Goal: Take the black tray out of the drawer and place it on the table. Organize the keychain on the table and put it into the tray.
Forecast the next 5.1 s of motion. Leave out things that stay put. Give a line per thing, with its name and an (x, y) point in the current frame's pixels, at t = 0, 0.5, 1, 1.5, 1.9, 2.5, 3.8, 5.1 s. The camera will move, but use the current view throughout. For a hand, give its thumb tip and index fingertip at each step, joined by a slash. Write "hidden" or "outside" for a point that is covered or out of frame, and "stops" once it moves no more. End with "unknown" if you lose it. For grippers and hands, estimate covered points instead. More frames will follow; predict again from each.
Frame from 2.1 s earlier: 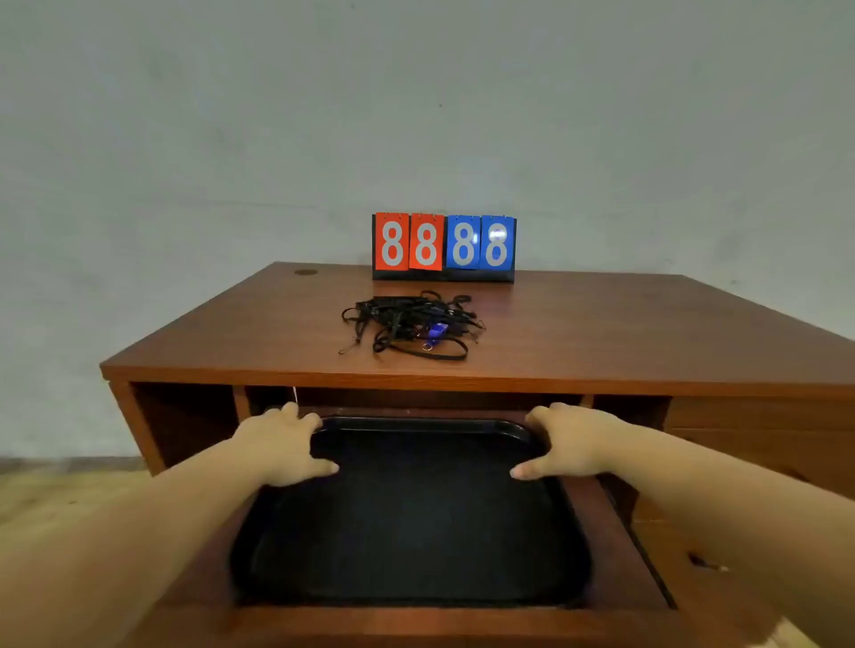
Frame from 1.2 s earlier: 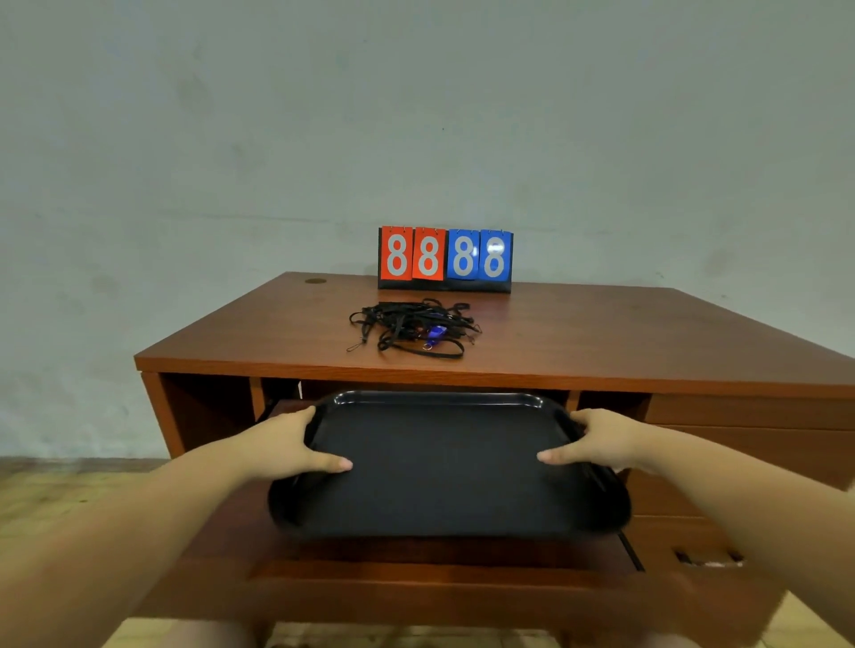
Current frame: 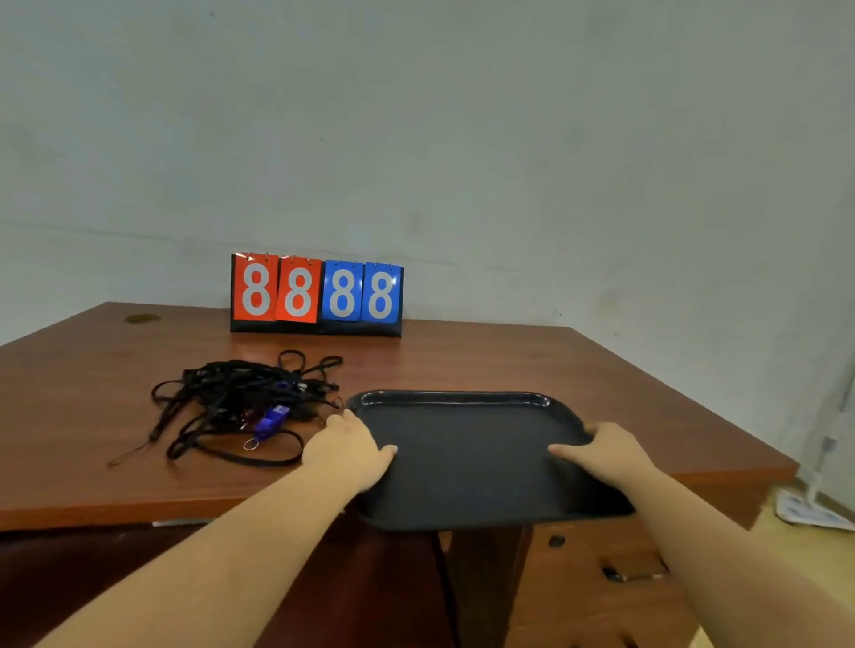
black plastic tray: (474, 457) (454, 420) (452, 409) stops
bundle of black lanyards: (238, 395) (238, 395) (238, 395) (238, 395) (238, 395) (219, 383) (232, 357) (33, 430)
left hand: (394, 436)/(343, 407) (389, 402)/(341, 382) (384, 386)/(376, 348) (181, 453)/(165, 423) (182, 455)/(173, 416) (191, 412)/(179, 417) (213, 359)/(211, 354) (22, 397)/(39, 384)
right hand: (548, 446)/(580, 435) (521, 408)/(541, 405) (437, 383)/(445, 365) (230, 469)/(262, 423) (231, 450)/(264, 415) (238, 399)/(253, 405) (256, 349)/(251, 343) (108, 388)/(119, 367)

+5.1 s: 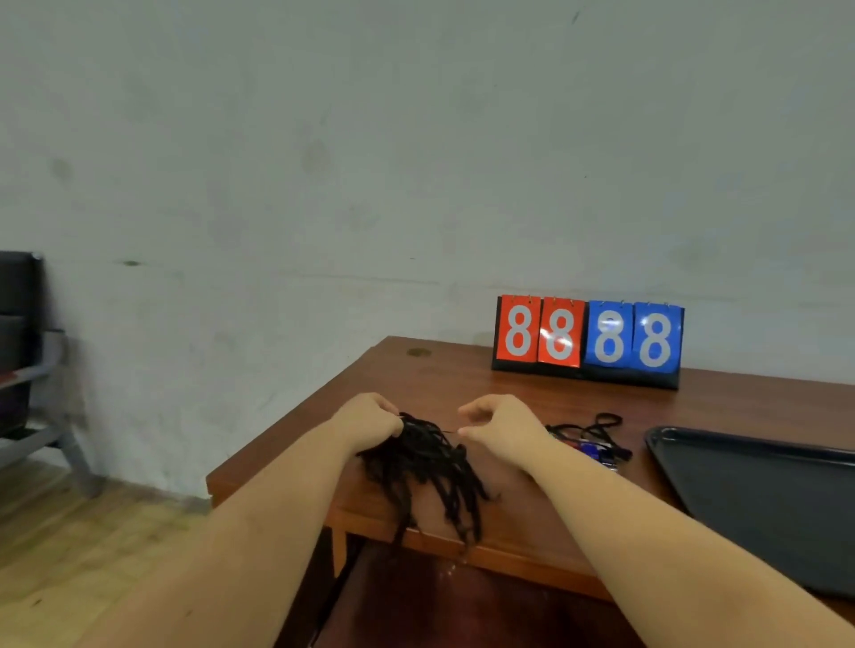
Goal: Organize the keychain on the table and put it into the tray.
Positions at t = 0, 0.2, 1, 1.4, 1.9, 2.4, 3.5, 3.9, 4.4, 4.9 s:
single black lanyard: (592, 430) (592, 430) (586, 428) (579, 431) (535, 370) (480, 443) stops
black whistle: (543, 474) (543, 474) (543, 474) (543, 474) (543, 474) (543, 474) (543, 474) (550, 487) (549, 481) (644, 425)
blue whistle: (589, 487) (589, 487) (589, 487) (589, 487) (589, 487) (589, 487) (589, 487) (579, 486) (585, 480) (689, 457)
left hand: (396, 426)/(400, 415) (435, 408)/(436, 397) (564, 420)/(563, 415) (555, 420)/(555, 420) (491, 347)/(490, 343) (438, 390)/(447, 385) (567, 486)/(556, 456) (561, 490)/(549, 460) (564, 490)/(550, 455) (665, 431)/(641, 403)
right hand: (458, 428)/(457, 407) (511, 424)/(509, 406) (609, 440)/(597, 410) (606, 429)/(603, 425) (558, 362)/(561, 352) (545, 424)/(539, 408) (576, 484)/(583, 455) (577, 496)/(576, 461) (580, 495)/(590, 465) (696, 444)/(688, 408)

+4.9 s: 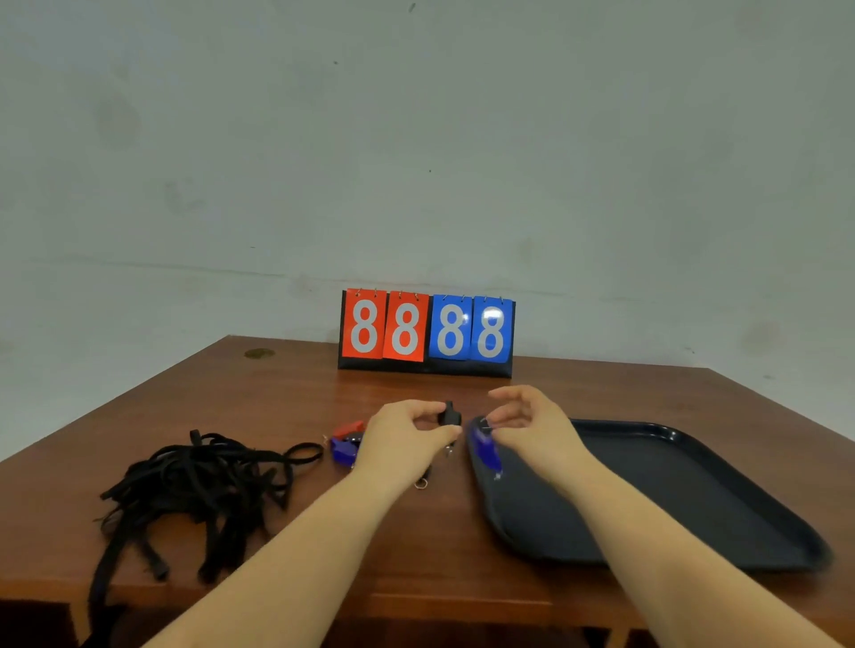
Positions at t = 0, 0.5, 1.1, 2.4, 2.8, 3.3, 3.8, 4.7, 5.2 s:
black whistle: (450, 420) (498, 430) (495, 450) (491, 454) (493, 449) (494, 437) stops
blue whistle: (485, 448) (548, 467) (530, 447) (530, 449) (519, 444) (514, 440) stops
left hand: (460, 425)/(445, 398) (511, 435)/(493, 412) (512, 452)/(499, 426) (500, 442)/(493, 426) (505, 442)/(495, 422) (499, 428)/(489, 416) (417, 411)/(416, 402) (390, 452)/(379, 433) (385, 455)/(380, 426)
right hand: (490, 435)/(487, 400) (536, 434)/(529, 419) (526, 446)/(527, 445) (531, 453)/(523, 433) (517, 447)/(515, 428) (514, 439)/(511, 424) (477, 428)/(475, 419) (382, 444)/(383, 425) (390, 446)/(389, 425)

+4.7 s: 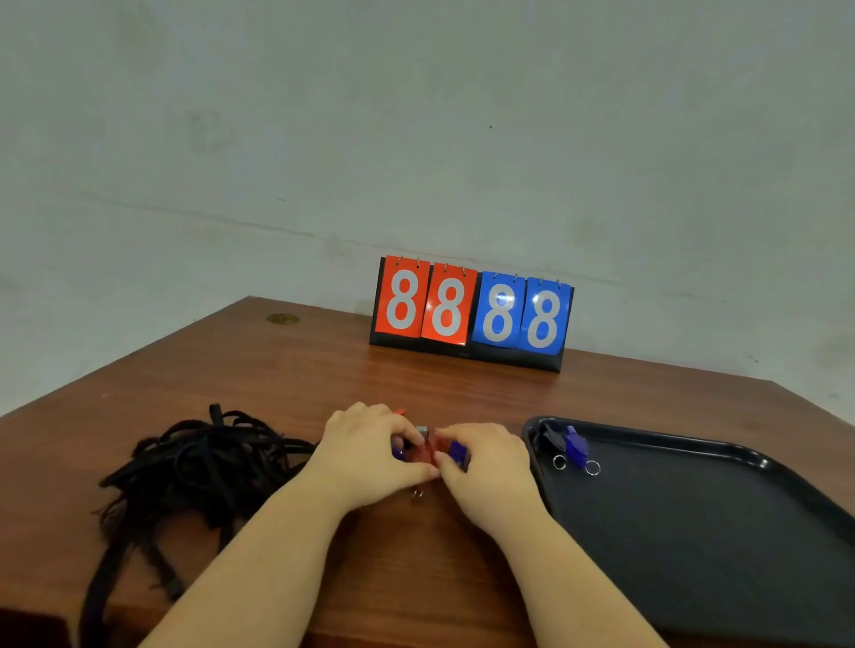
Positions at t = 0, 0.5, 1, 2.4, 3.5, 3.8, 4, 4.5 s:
red whistle: (418, 453) (424, 455) (423, 442) (626, 449) (609, 458) stops
red whistle: (433, 445) (445, 449) (449, 444) (642, 450) (631, 458) stops
left hand: (444, 457)/(428, 430) (438, 459)/(429, 422) (433, 443)/(425, 413) (645, 447)/(626, 435) (531, 429)/(520, 409) (424, 434)/(421, 414) (394, 450)/(400, 433) (396, 447)/(397, 420)
right hand: (433, 444)/(432, 420) (443, 448)/(439, 420) (443, 449)/(446, 431) (642, 455)/(648, 446) (636, 445)/(632, 427) (543, 445)/(539, 425) (442, 455)/(439, 436) (410, 434)/(404, 404)

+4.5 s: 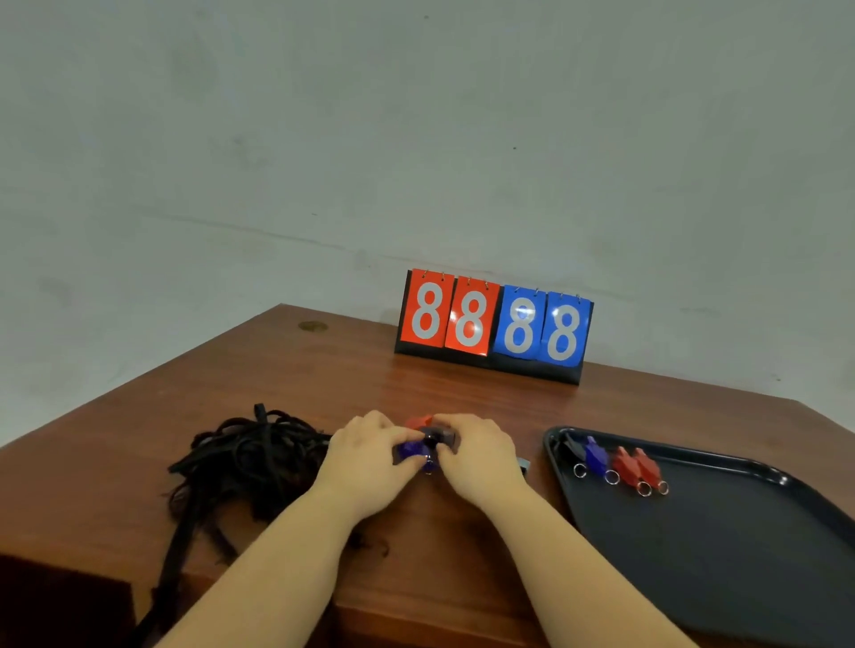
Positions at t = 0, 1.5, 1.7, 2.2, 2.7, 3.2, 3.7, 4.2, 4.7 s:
blue whistle: (414, 453) (403, 452) (402, 452) (404, 454) (421, 431) (604, 428) (682, 455) (675, 463) (673, 464)
black whistle with gray tip: (440, 437) (437, 453) (437, 452) (438, 446) (456, 410) (664, 424) (727, 445) (706, 464) (697, 468)
left hand: (425, 448)/(425, 424) (408, 450)/(403, 423) (404, 453)/(402, 427) (408, 453)/(402, 428) (428, 438)/(422, 402) (614, 441)/(601, 400) (701, 467)/(681, 431) (698, 470)/(666, 443) (702, 466)/(661, 445)
right hand: (437, 437)/(431, 409) (440, 451)/(446, 421) (436, 456)/(440, 433) (432, 456)/(438, 432) (448, 424)/(457, 397) (652, 441)/(660, 414) (717, 456)/(725, 435) (700, 469)/(704, 452) (690, 474)/(697, 458)

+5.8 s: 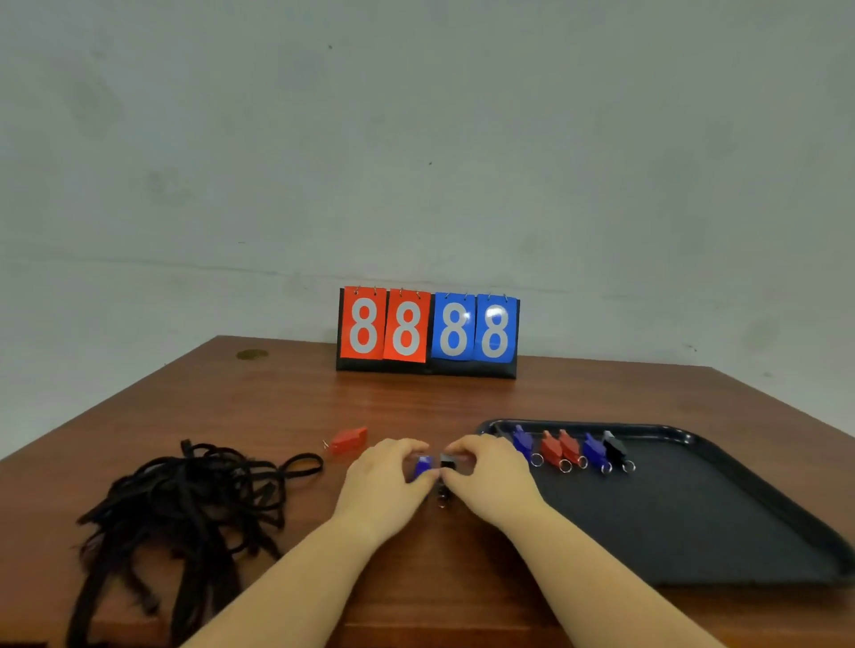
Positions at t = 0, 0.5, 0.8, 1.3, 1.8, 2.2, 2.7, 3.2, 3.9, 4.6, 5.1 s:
blue whistle: (422, 468) (416, 464) (412, 473) (414, 481) (412, 472) (414, 461) (525, 427) (640, 430) (646, 444) (643, 450) (643, 450)
black whistle with gray tip: (448, 468) (442, 466) (441, 477) (435, 479) (435, 471) (437, 453) (584, 424) (671, 430) (668, 442) (670, 448) (672, 453)
left hand: (437, 467)/(431, 441) (420, 461)/(417, 453) (409, 459)/(409, 452) (421, 461)/(408, 458) (417, 475)/(406, 453) (418, 469)/(410, 447) (532, 434)/(517, 412) (656, 444)/(627, 422) (658, 446)/(622, 431) (589, 407)/(569, 400) (388, 441)/(376, 429)
right hand: (438, 466)/(441, 445) (444, 464)/(441, 450) (442, 458)/(442, 457) (436, 463)/(437, 458) (430, 478)/(436, 461) (434, 459)/(440, 441) (573, 429)/(579, 412) (663, 432)/(666, 420) (659, 445)/(661, 432) (649, 430)/(649, 413) (439, 445)/(436, 433)

